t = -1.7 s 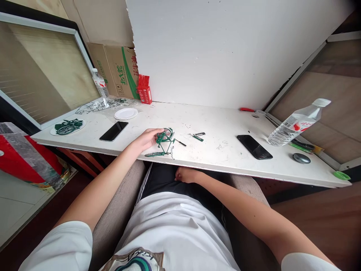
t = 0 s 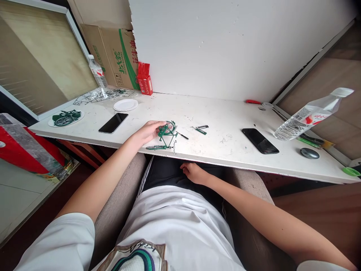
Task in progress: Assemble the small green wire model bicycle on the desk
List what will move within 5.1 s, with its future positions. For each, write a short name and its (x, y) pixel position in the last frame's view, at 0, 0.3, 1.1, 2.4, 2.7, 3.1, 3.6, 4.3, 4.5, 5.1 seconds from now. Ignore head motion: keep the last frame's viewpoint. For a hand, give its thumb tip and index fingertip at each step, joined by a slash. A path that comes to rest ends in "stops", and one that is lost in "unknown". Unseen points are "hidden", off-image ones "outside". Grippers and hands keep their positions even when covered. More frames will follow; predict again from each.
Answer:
small green wire model bicycle: (165, 136) (166, 136) (166, 136) (176, 149) (175, 150) (173, 149) stops
left hand: (167, 124)/(168, 123) (167, 123)/(169, 124) (168, 124)/(169, 124) (181, 128)/(183, 130) (182, 130)/(183, 134) (181, 130)/(183, 133) (181, 133)/(182, 135) stops

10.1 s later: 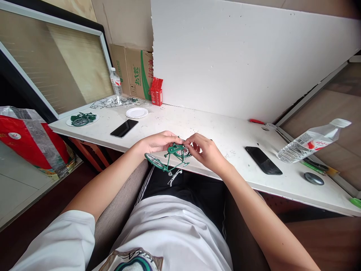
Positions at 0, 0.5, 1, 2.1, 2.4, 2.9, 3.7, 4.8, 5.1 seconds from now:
left hand: (187, 142)/(184, 145) (187, 146)/(182, 148) (185, 145)/(182, 147) (185, 147)/(183, 149) (185, 148)/(183, 150) stops
right hand: (187, 146)/(185, 146) (189, 148)/(187, 148) (189, 147)/(187, 147) (190, 150)/(188, 150) (190, 150)/(187, 151) (191, 151)/(188, 152) stops

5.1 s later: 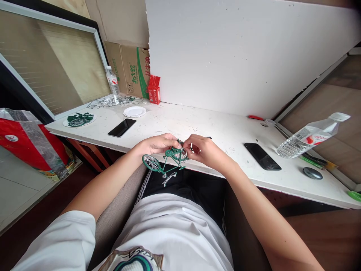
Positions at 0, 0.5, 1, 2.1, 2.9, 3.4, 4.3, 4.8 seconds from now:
right hand: (188, 151)/(186, 152) (188, 150)/(186, 151) (188, 149)/(186, 149) (188, 149)/(186, 149) (186, 149)/(185, 148) (187, 149)/(185, 147) (186, 147)/(185, 148) (187, 144)/(189, 144)

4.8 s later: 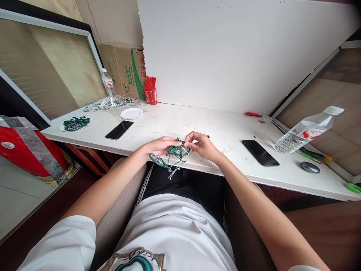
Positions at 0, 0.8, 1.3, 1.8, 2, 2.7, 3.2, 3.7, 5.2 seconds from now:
left hand: (185, 143)/(182, 147) (185, 143)/(183, 147) (183, 143)/(183, 147) (184, 143)/(183, 147) (184, 143)/(183, 147) (184, 142)/(183, 147) (184, 142)/(181, 147) (183, 144)/(180, 147) (177, 138)/(177, 140)

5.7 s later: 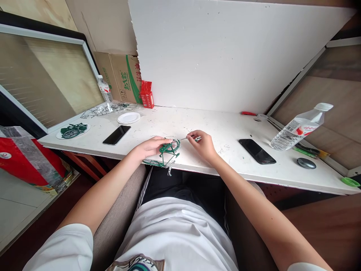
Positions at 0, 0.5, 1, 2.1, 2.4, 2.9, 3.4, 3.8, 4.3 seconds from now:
small black screwdriver: (187, 138) (183, 135) (182, 138) (182, 139) (181, 139) (180, 142) (179, 143) (179, 141) (182, 136)
left hand: (174, 141)/(174, 143) (174, 142)/(176, 144) (174, 144)/(176, 145) (174, 143)/(176, 145) (174, 143)/(176, 145) (176, 144)/(175, 147) (176, 146)/(177, 147) (177, 144)/(179, 144) (179, 134)/(178, 131)
right hand: (187, 136)/(188, 137) (186, 134)/(185, 134) (182, 137)/(181, 138) (181, 139)/(180, 140) (181, 140)/(179, 140) (180, 141)/(178, 143) (181, 141)/(178, 144) (182, 141)/(176, 143) (184, 139)/(179, 136)

